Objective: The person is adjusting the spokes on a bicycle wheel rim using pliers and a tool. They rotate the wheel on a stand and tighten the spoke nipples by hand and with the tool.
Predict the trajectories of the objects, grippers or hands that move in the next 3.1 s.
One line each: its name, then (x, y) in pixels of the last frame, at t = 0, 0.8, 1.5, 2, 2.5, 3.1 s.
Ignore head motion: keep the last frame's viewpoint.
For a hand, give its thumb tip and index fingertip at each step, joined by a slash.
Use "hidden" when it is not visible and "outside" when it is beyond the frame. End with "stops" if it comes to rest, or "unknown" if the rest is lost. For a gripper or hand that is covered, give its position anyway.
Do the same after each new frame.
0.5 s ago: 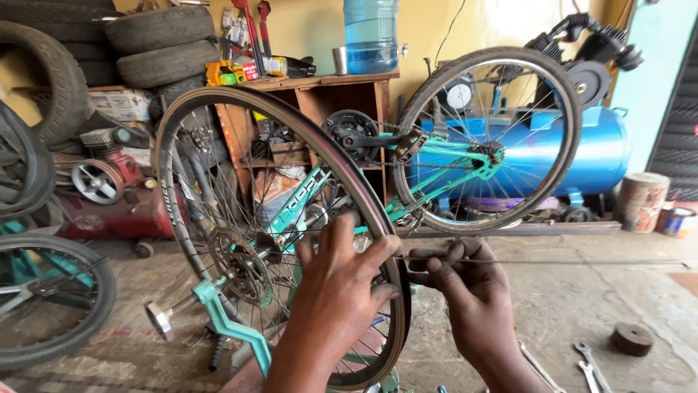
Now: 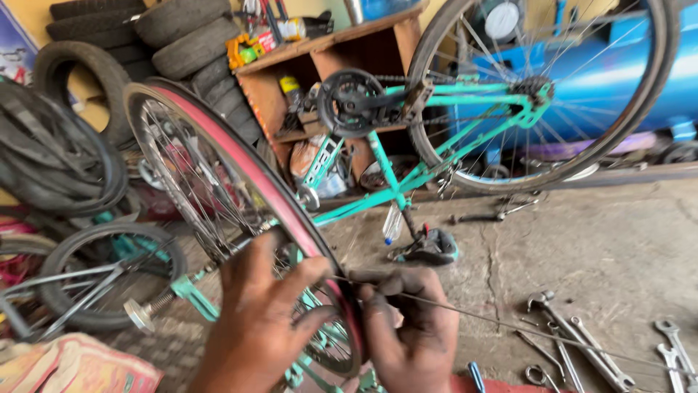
thin metal spoke: (507, 324) (440, 320) (468, 322) (424, 324) (406, 322) (395, 304)
tireless bicycle wheel with red rim tape: (242, 224) (270, 208) (242, 243) (200, 250) (191, 256) (188, 258)
left hand: (328, 314)/(324, 263) (334, 325)/(331, 274) (309, 308)/(297, 280) (290, 307)/(295, 294) (281, 302)/(286, 286) (274, 292)/(278, 278)
right hand: (371, 293)/(385, 289) (384, 283)/(388, 289) (373, 303)/(382, 299) (372, 313)/(386, 303) (351, 304)/(363, 294) (333, 293)/(342, 283)

